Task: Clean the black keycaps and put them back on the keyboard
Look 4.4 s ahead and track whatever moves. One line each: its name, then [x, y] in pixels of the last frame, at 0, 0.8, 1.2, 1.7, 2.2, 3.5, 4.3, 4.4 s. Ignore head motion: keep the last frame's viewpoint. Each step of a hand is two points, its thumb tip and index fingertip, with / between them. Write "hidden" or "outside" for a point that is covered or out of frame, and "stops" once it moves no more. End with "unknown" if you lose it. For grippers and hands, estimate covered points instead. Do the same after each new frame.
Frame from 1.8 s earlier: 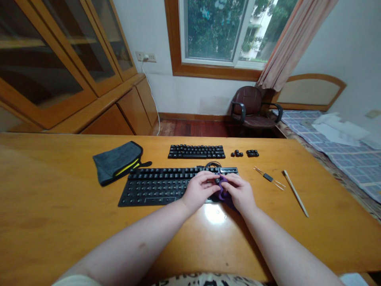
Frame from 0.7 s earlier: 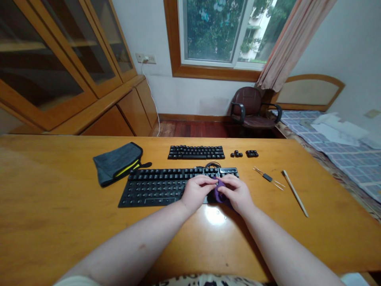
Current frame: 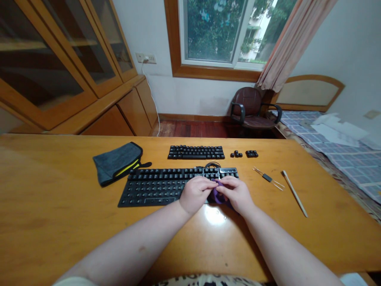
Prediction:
purple cleaning cloth: [220, 195] [221, 193] [227, 193] [233, 199] [242, 204] [239, 207] [265, 204] [277, 193]
black keycap: [216, 184] [217, 185] [215, 180] [219, 182] [228, 183] [226, 188] hidden hidden
left hand: [214, 187]/[219, 186] [215, 187]/[219, 183] [215, 183]/[219, 178] [215, 184]/[217, 171] [214, 188]/[222, 183] [218, 197]/[225, 187] [220, 198]/[222, 179] [218, 194]/[220, 178]
right hand: [217, 187]/[215, 184] [221, 180]/[223, 195] [231, 176]/[229, 180] [225, 188]/[222, 180] [232, 185]/[229, 182] [228, 188]/[226, 190] [256, 170]/[256, 171] [264, 160]/[265, 162]

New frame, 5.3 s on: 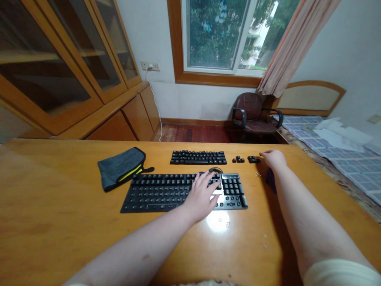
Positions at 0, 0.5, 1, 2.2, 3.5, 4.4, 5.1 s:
purple cleaning cloth: [270, 180] [242, 198] [231, 208] [226, 211] [225, 213] [224, 212] [224, 215]
long black keycap: [259, 159] [229, 185] [221, 189] [219, 190] [220, 191] [219, 187] [222, 195]
left hand: [217, 196]/[220, 183] [221, 198]/[221, 181] [218, 194]/[221, 187] [216, 192]/[219, 187] [216, 192]/[219, 191] [218, 191]/[218, 180] [219, 196]/[220, 192]
right hand: [260, 153]/[262, 157] [230, 185]/[230, 185] [231, 192]/[223, 190] [225, 193]/[221, 187] [223, 194]/[223, 194] [224, 190]/[222, 186] [222, 198]/[222, 196]

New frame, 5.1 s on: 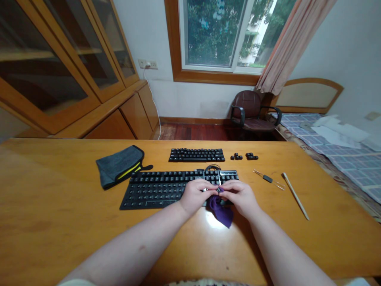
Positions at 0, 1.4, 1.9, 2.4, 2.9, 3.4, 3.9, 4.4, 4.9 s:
purple cleaning cloth: [221, 211] [222, 207] [222, 208] [222, 208] [228, 210] [250, 209] [247, 213] [254, 206] [261, 200]
long black keycap: [219, 190] [217, 184] [218, 187] [219, 187] [228, 182] [246, 185] [237, 195] [238, 195] [241, 196]
left hand: [217, 192]/[218, 188] [214, 188]/[218, 183] [215, 190]/[217, 185] [216, 190]/[218, 185] [214, 186]/[215, 180] [219, 194]/[223, 186] [221, 205]/[222, 185] [220, 205]/[222, 185] unknown
right hand: [220, 194]/[220, 192] [223, 187]/[222, 189] [220, 187]/[217, 186] [222, 186]/[218, 187] [227, 185]/[227, 182] [243, 188]/[244, 182] [238, 196]/[235, 193] [238, 196]/[235, 195] [236, 205]/[236, 194]

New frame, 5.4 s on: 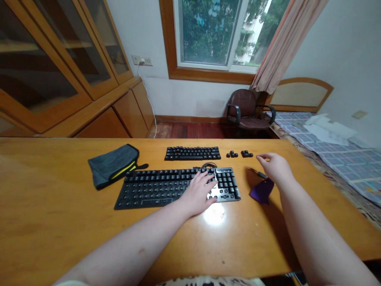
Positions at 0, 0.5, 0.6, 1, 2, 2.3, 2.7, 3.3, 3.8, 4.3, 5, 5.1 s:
purple cleaning cloth: [261, 191] [259, 176] [259, 175] [258, 172] [227, 207] [226, 191] [223, 198] [222, 204] stops
black keycap: [246, 152] [246, 151] [246, 151] [248, 147] [215, 181] stops
left hand: [215, 201]/[218, 182] [215, 201]/[218, 182] [215, 201]/[218, 182] [215, 201]/[218, 182] [212, 186]/[213, 181] [212, 185]/[213, 178] [212, 185]/[215, 178] [211, 185]/[213, 182] [211, 185]/[213, 182] [213, 185]/[215, 179] [212, 184]/[212, 176] [212, 185]/[211, 180]
right hand: [258, 157]/[258, 159] [246, 150]/[245, 150] [246, 150]/[245, 150] [248, 148]/[248, 147] [221, 183]/[217, 180] [227, 181]/[228, 171] [221, 182]/[219, 180] [216, 189]/[215, 181] [216, 188]/[215, 183] [218, 185]/[216, 183] [218, 184]/[217, 179] [216, 187]/[215, 180]

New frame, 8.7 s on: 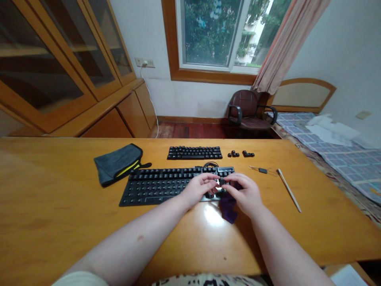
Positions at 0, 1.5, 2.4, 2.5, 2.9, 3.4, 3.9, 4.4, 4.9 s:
purple cleaning cloth: [228, 208] hidden [253, 177] [253, 177] [253, 175] [235, 208] [229, 192] [222, 186] [222, 192]
black keycap: [221, 182] [228, 191] hidden hidden hidden hidden hidden hidden hidden
black keycap: [244, 152] [244, 152] [244, 151] [244, 151] [245, 149] [217, 184] [216, 182] stops
left hand: [217, 183]/[219, 179] [217, 202]/[214, 170] unknown
right hand: [225, 185]/[224, 181] [229, 193]/[228, 193] [244, 149]/[249, 151] [243, 150]/[249, 151] [245, 147]/[248, 150] [219, 184]/[221, 187] [229, 184]/[225, 178] [223, 181]/[222, 176] [220, 184]/[222, 177]

